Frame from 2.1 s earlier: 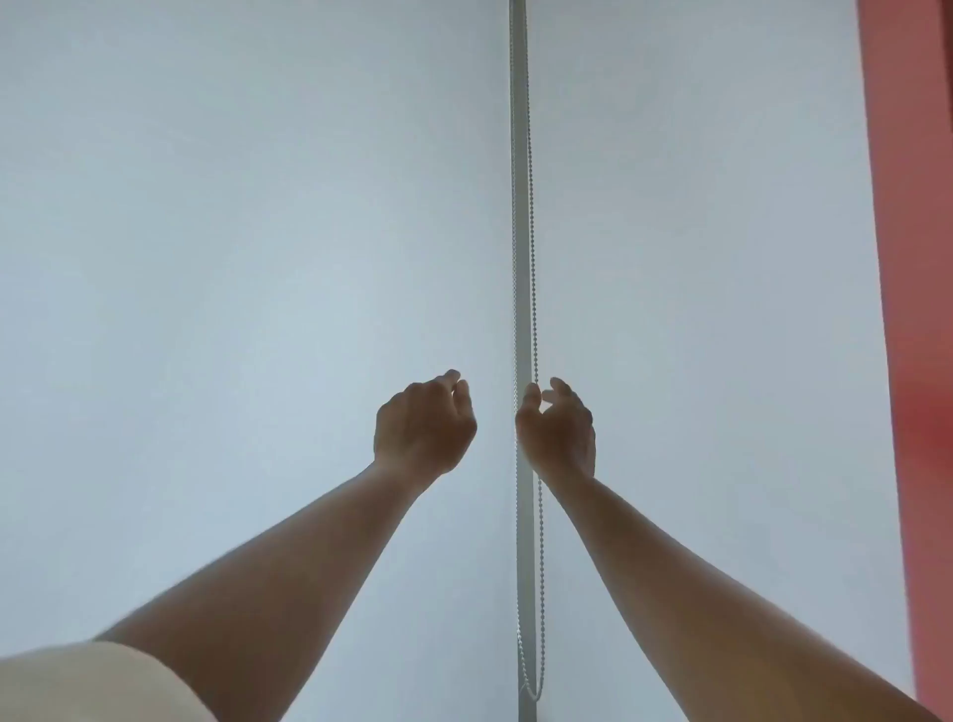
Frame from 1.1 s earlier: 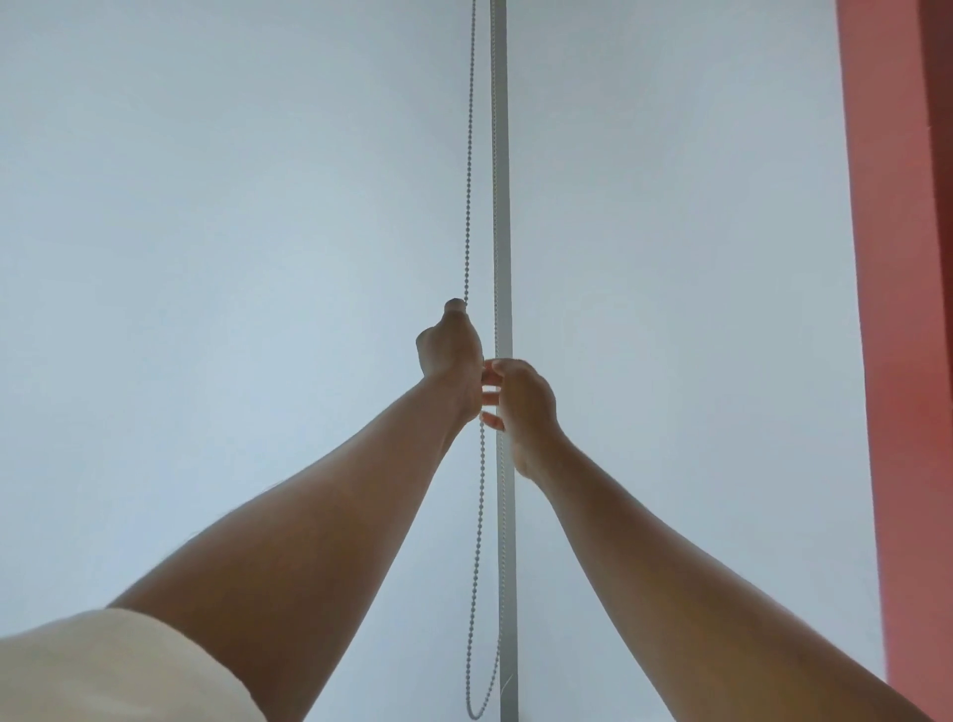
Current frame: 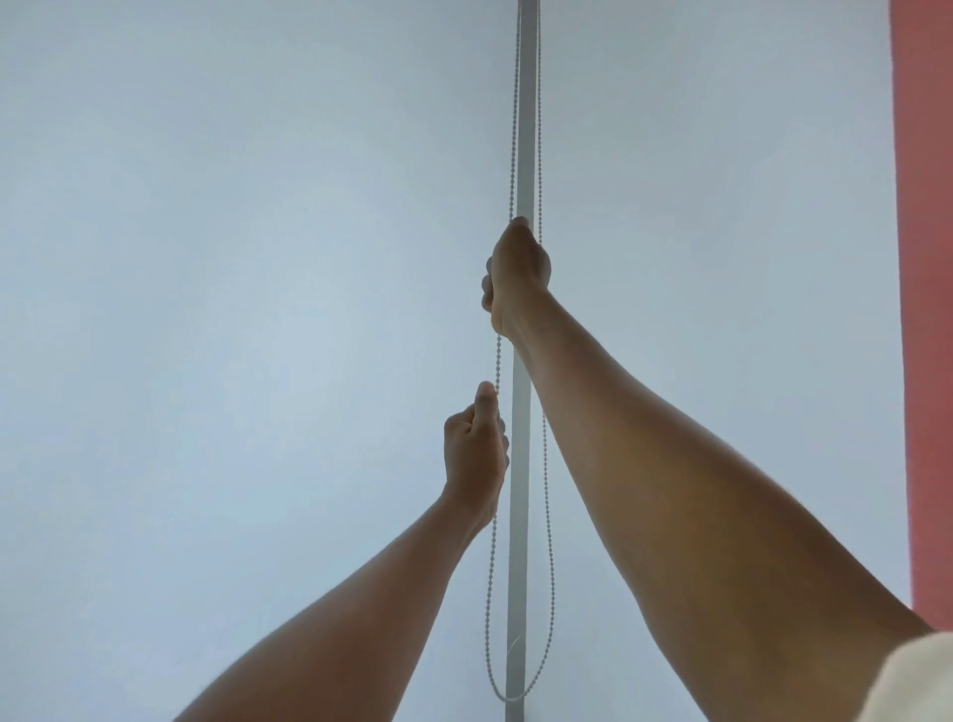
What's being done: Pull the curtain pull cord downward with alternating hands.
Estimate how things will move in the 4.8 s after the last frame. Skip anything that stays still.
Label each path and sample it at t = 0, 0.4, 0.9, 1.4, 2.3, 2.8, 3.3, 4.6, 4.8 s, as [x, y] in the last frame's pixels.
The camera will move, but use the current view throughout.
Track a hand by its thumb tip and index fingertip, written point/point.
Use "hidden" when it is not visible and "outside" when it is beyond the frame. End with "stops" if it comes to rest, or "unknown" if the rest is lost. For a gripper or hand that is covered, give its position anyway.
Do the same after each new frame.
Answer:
white beaded pull cord: [497, 357] [493, 345] [474, 358] [474, 355] [472, 360] [487, 352] [484, 385] [457, 338] [459, 372]
wide white roller blind: [256, 357] [268, 352] [268, 345] [262, 363] [269, 403] [264, 366] [282, 376] [248, 308] [251, 334]
left hand: [490, 389]/[476, 435] [478, 366]/[511, 388] [475, 258]/[504, 283] [464, 306]/[479, 358] [441, 345]/[488, 366] [460, 264]/[511, 288] [472, 250]/[460, 297] [458, 212]/[512, 266] [455, 239]/[481, 292]
right hand: [512, 232]/[505, 251] [513, 237]/[477, 279] [475, 379]/[482, 425] [504, 353]/[472, 382] [506, 255]/[504, 302] [489, 337]/[475, 387] [492, 407]/[466, 460] [459, 346]/[459, 394] [459, 395]/[472, 448]

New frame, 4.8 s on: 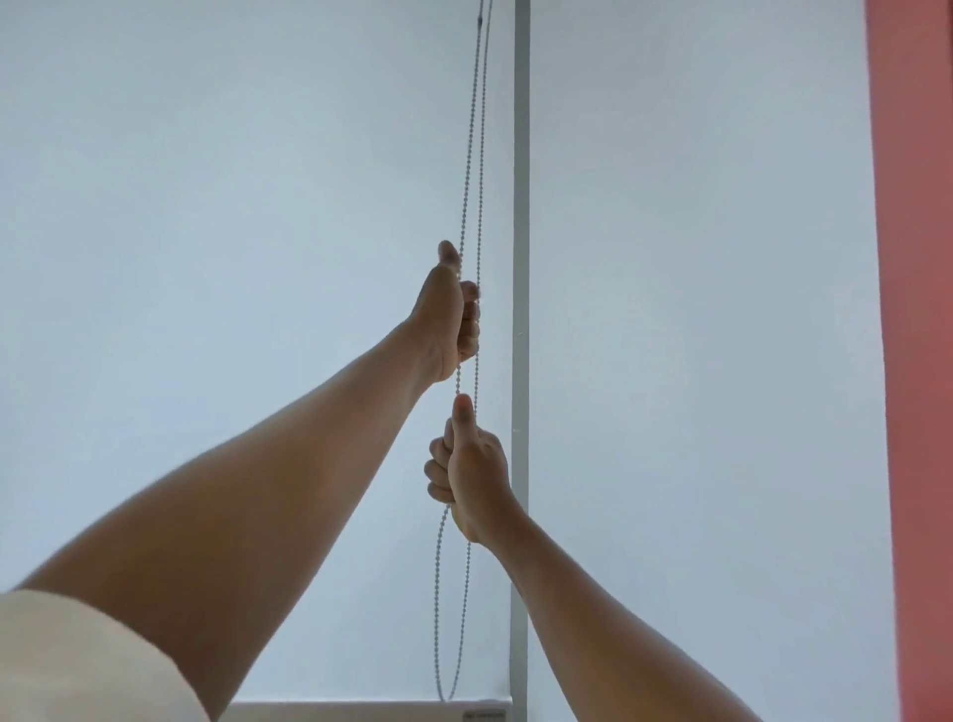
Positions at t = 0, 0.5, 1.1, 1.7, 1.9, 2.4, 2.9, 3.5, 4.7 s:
white beaded pull cord: [457, 375] [475, 359] [472, 374] [447, 367] [447, 362] [457, 334] [450, 336] [438, 337] [462, 321]
wide white roller blind: [256, 342] [250, 350] [239, 328] [234, 295] [233, 291] [208, 272] [198, 234] [197, 189] [199, 154]
left hand: [450, 248]/[476, 298] [457, 288]/[471, 341] [466, 379]/[462, 434] [441, 263]/[453, 313] [439, 259]/[428, 313] [450, 330]/[453, 391] [413, 329]/[466, 374] [428, 208]/[429, 257] [419, 306]/[477, 331]
right hand: [457, 398]/[470, 449] [510, 339]/[449, 372] [496, 250]/[498, 295] [444, 396]/[455, 445] [448, 389]/[450, 431] [494, 222]/[434, 262] [486, 223]/[484, 265] [436, 358]/[442, 412] [468, 281]/[456, 333]

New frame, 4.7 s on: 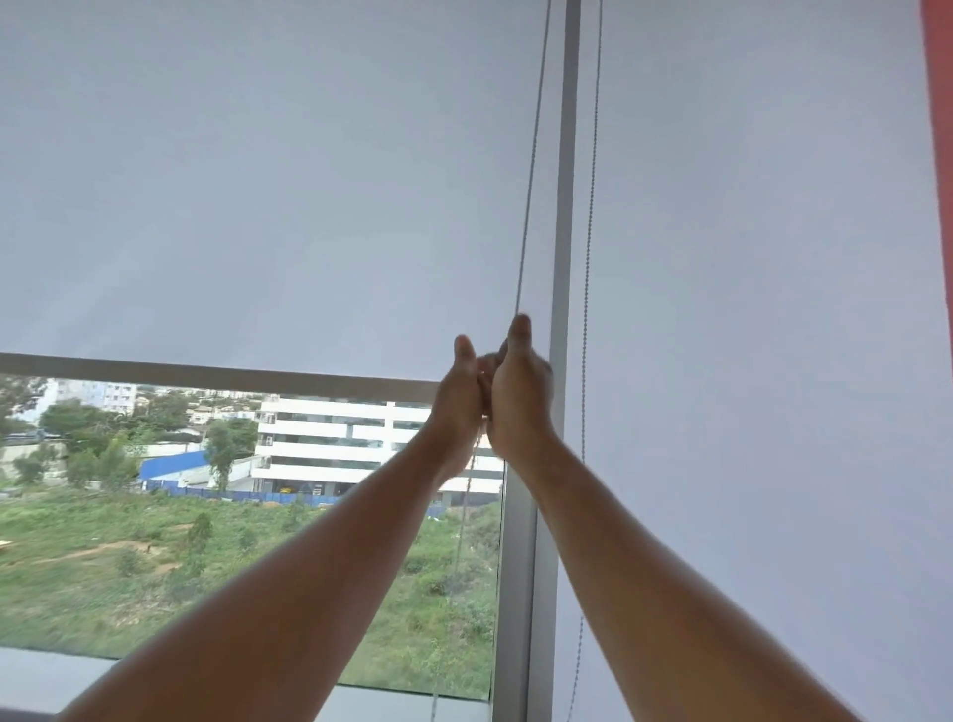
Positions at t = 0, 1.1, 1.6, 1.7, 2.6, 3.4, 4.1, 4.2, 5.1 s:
white beaded pull cord: [508, 357] [490, 374] [483, 369] [481, 369] [500, 362] [520, 360] [496, 370] [506, 369] [531, 377]
wide white roller blind: [278, 193] [293, 177] [292, 171] [293, 168] [301, 123] [310, 96] [314, 65] [314, 65] [296, 27]
left hand: [465, 340]/[520, 367] [482, 379]/[488, 435] [466, 376]/[505, 428] [450, 352]/[504, 388] [494, 322]/[507, 374] [483, 324]/[526, 370] [497, 279]/[503, 336] [503, 272]/[509, 338] [503, 392]/[530, 445]
right hand: [515, 318]/[503, 370] [533, 312]/[470, 339] [526, 256]/[516, 302] [529, 255]/[517, 304] [534, 332]/[472, 365] [531, 297]/[505, 346] [490, 433]/[478, 465] [508, 421]/[483, 432] [558, 277]/[543, 318]

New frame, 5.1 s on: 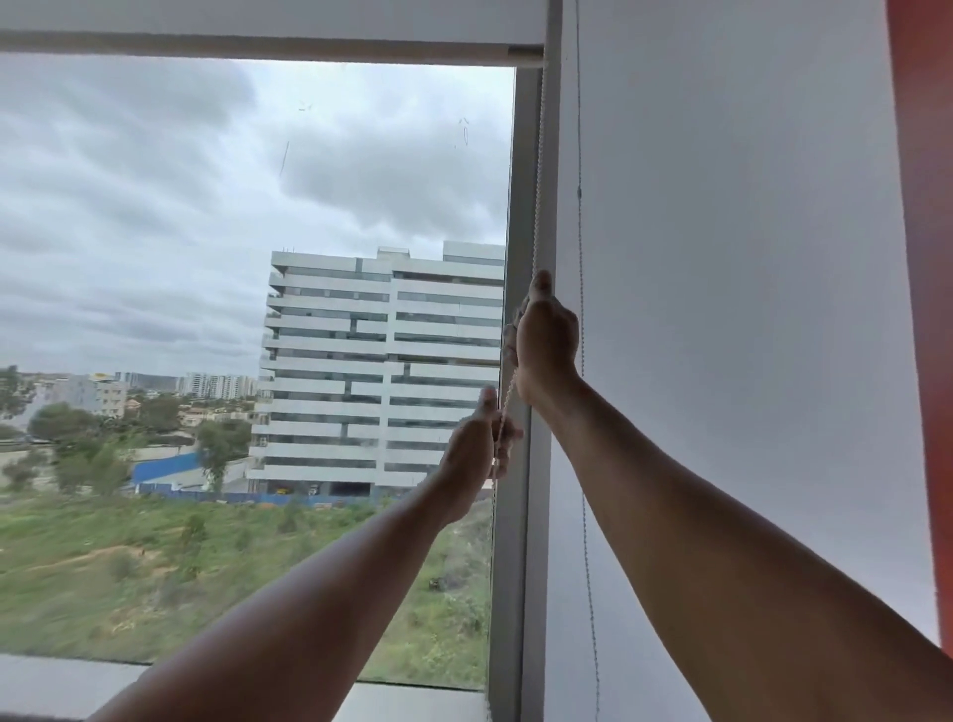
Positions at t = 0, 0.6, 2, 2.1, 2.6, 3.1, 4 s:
white beaded pull cord: [515, 372] [500, 361] [494, 327] [489, 327] [504, 382] [492, 431] [490, 515]
wide white roller blind: [274, 30] outside outside outside hidden hidden hidden
left hand: [489, 387]/[516, 439] [486, 289]/[503, 310] [462, 278]/[512, 307] [478, 270]/[520, 295] [493, 345]/[522, 348] [486, 447]/[511, 455] [469, 654]/[483, 674]
right hand: [540, 273]/[525, 314] [491, 372]/[495, 425] [505, 306]/[465, 337] [490, 337]/[463, 386] [493, 416]/[494, 472] [480, 557]/[465, 593] outside

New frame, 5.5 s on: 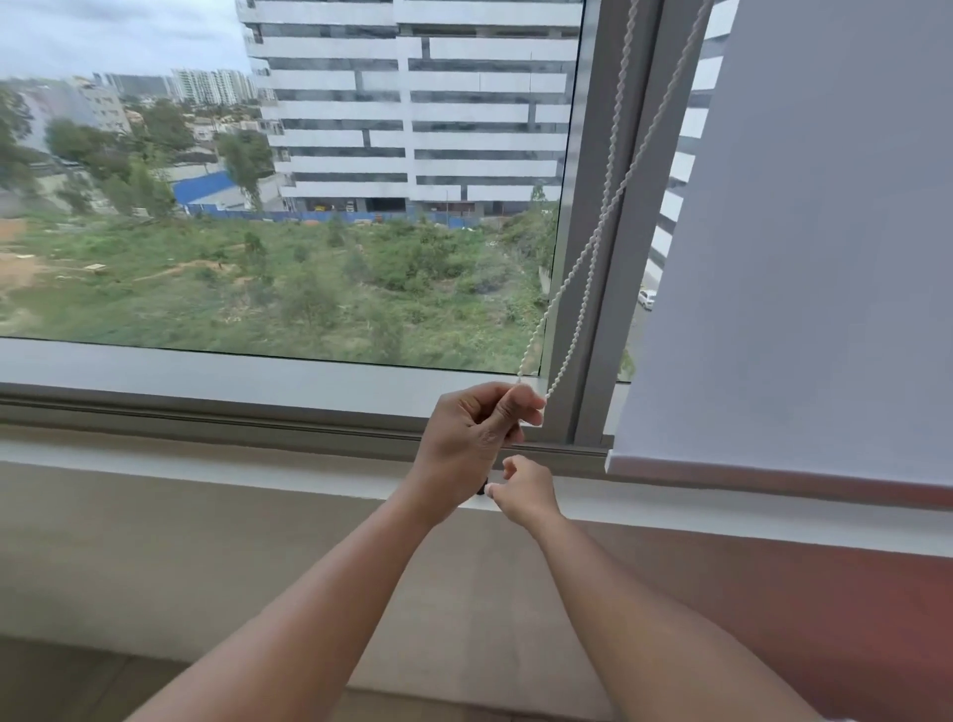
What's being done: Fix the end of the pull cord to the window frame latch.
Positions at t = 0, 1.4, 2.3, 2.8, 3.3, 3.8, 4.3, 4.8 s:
white beaded pull cord: [596, 238] [620, 221] [672, 115] [697, 111] [619, 131] [642, 147] [630, 212] [643, 258]
black cylindrical cord weight: [482, 488] [484, 450] [506, 409] [507, 401] [502, 394] [496, 392] [523, 408] [536, 410]
left hand: [525, 388]/[542, 408] [511, 389]/[511, 372] [543, 392]/[517, 357] [537, 392]/[527, 363] [522, 385]/[529, 381] [512, 380]/[513, 393] [542, 398]/[536, 414] [553, 404]/[555, 407]
right hand: [489, 487]/[503, 469] [469, 467]/[475, 443] [504, 414]/[504, 389] [509, 410]/[509, 379] [505, 404]/[516, 377] [510, 466]/[520, 437] [524, 494]/[516, 478] [505, 496]/[507, 490]

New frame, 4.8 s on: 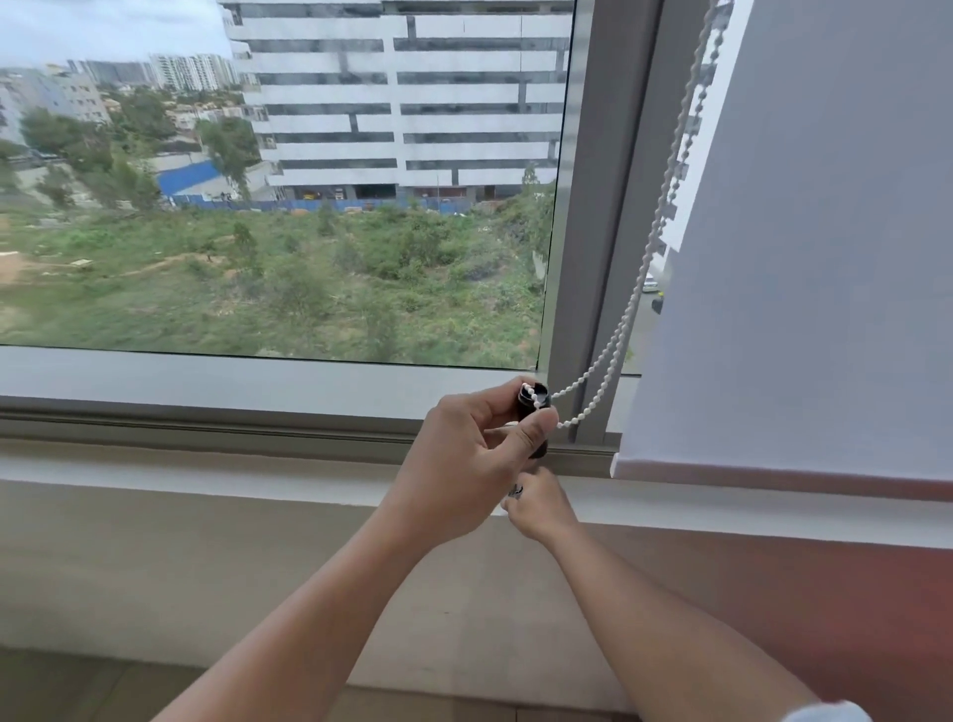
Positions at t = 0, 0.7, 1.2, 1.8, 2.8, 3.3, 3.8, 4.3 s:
white beaded pull cord: [652, 246] [632, 236] [649, 118] [680, 42] [667, 53] [686, 36] [849, 27] [800, 32]
black cylindrical cord weight: [535, 420] [522, 436] [502, 429] [488, 420] [499, 430] [493, 435] [493, 421] [486, 413]
small clear plastic cord clip: [515, 491] [525, 463] [535, 432] [552, 388] [494, 396] [498, 397] [491, 385] [489, 380]
left hand: [553, 413]/[555, 414] [539, 429]/[540, 434] [522, 414]/[520, 436] [515, 402]/[520, 410] [522, 412]/[524, 418] [530, 419]/[528, 393] [520, 412]/[501, 392] [517, 401]/[505, 387]
right hand: [503, 498]/[505, 491] [513, 486]/[515, 489] [532, 444]/[527, 431] [540, 367]/[548, 357] [505, 396]/[500, 367] [510, 392]/[504, 367] [511, 382]/[489, 347] [507, 374]/[493, 346]

